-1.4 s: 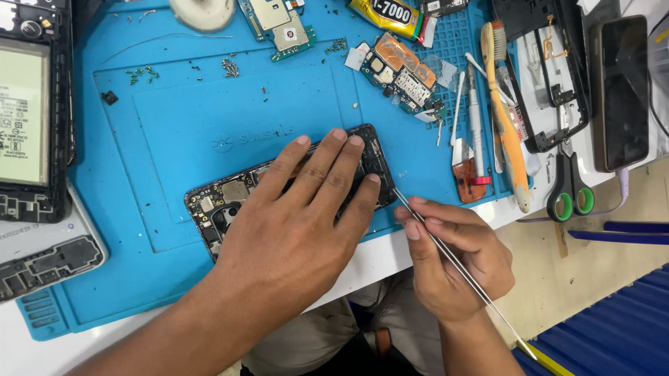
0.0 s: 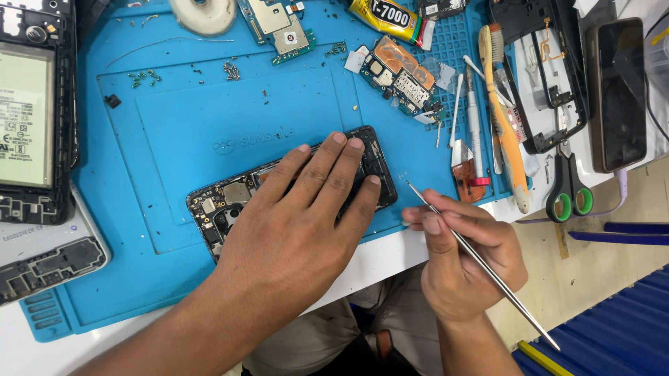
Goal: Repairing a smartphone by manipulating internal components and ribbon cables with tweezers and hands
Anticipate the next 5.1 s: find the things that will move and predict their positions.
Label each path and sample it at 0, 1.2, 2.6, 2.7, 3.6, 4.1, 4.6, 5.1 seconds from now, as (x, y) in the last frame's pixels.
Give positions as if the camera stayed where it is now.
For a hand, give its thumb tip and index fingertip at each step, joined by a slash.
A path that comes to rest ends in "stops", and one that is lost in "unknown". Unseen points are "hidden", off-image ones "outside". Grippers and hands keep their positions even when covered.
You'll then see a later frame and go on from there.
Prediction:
long metal tweezers: (481, 265) (499, 298) (463, 231) (464, 232) (469, 225) (464, 225) (468, 226) (462, 226)
left hand: (359, 209)/(373, 180) (422, 281)/(373, 282) (398, 249)/(369, 273) (384, 215)/(374, 225) (370, 219)/(343, 154) (367, 213)/(347, 161) stops
right hand: (430, 218)/(447, 217) (456, 294)/(442, 281) (410, 192)/(435, 209) (411, 193)/(436, 207) (416, 191)/(440, 201) (410, 188)/(432, 199) stops

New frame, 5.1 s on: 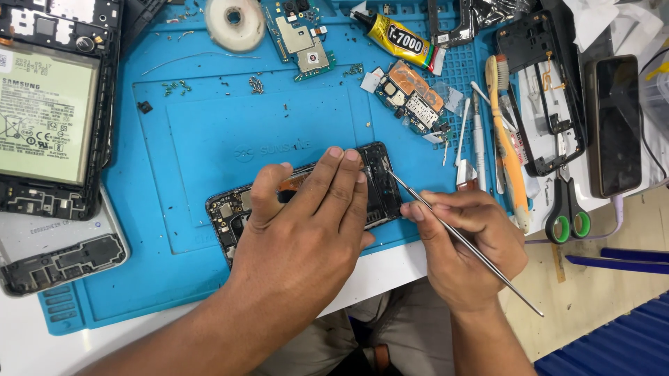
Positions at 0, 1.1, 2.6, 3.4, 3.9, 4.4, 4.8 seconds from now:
left hand: (372, 228)/(359, 177) (372, 236)/(369, 181) (370, 231)/(377, 203) stops

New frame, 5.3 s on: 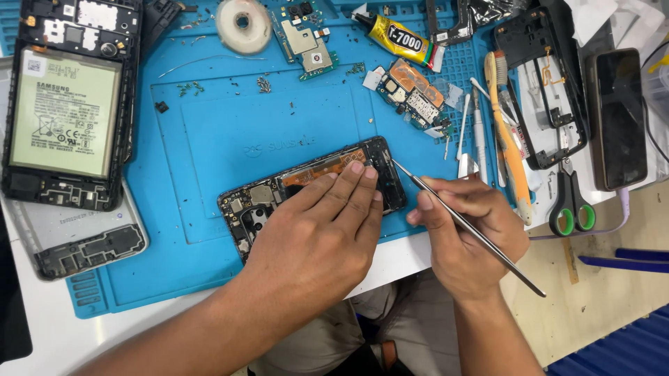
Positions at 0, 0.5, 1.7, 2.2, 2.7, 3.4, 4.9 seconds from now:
long metal tweezers: (467, 227) (454, 226) (479, 225) (476, 231) (475, 229) (488, 232) (531, 233)
opened black smartphone with orange ribbon cable: (313, 201) (312, 200) (315, 205) (313, 203) (312, 201) (322, 204) (318, 176)
left hand: (368, 216)/(380, 194) (368, 212)/(381, 193) (374, 182)/(383, 177) (379, 161)/(377, 183) (381, 150)/(379, 170) (433, 244)/(405, 196) (320, 242)/(387, 160)
right hand: (427, 195)/(444, 207) (411, 193)/(429, 203) (437, 195)/(453, 202) (435, 203)/(453, 204) (434, 205)/(456, 205) (446, 202)/(466, 206) (497, 211)/(523, 212)

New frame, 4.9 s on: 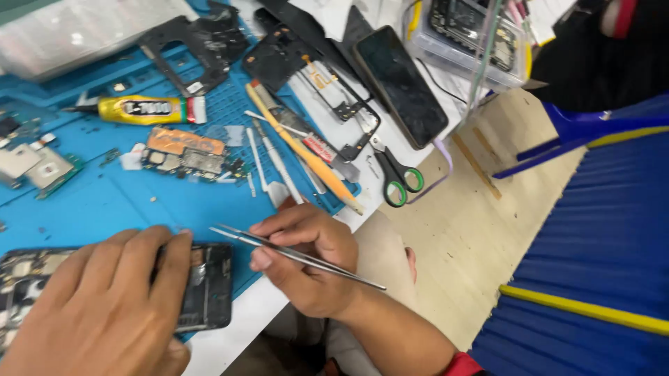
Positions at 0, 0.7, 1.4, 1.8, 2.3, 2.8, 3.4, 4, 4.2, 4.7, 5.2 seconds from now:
long metal tweezers: (298, 257) (302, 251) (282, 208) (278, 200) (306, 257) (265, 267) (259, 279) (252, 292) (253, 287) (257, 283) (260, 284)
opened black smartphone with orange ribbon cable: (104, 292) (100, 302) (116, 303) (112, 308) (113, 311) (108, 313) (107, 313) (109, 316) (110, 315) (114, 314) (118, 312)
left hand: (163, 341)/(182, 236) (147, 318)/(128, 247) (190, 299)/(130, 273) (178, 303)/(129, 271) (187, 319)/(142, 282) (180, 313)/(142, 279) (201, 306)/(141, 280) (201, 303)/(145, 278) (203, 303)/(146, 275) (207, 301)/(147, 271) (205, 297)/(139, 269)
right hand: (260, 253)/(280, 244) (273, 242)/(284, 232) (284, 238)/(289, 209) (288, 238)/(293, 206) (270, 261)/(301, 248) (216, 252)/(234, 255) (210, 262)/(221, 266) (201, 267)/(222, 273) (200, 263)/(215, 266) stops

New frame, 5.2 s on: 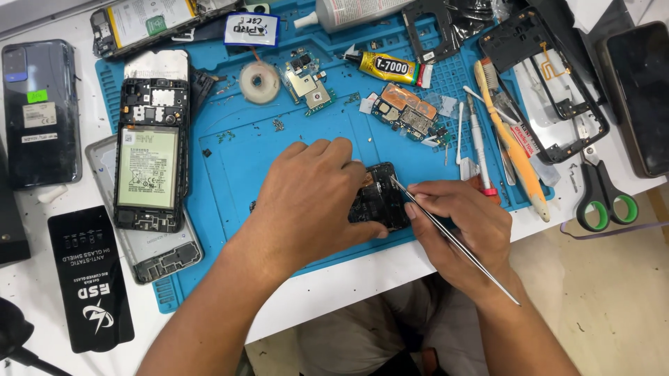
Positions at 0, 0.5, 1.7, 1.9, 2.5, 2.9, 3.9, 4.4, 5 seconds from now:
left hand: (384, 234)/(348, 189) (389, 227)/(348, 191) (392, 225)/(352, 194) stops
right hand: (411, 204)/(420, 206) (411, 197)/(422, 198) stops

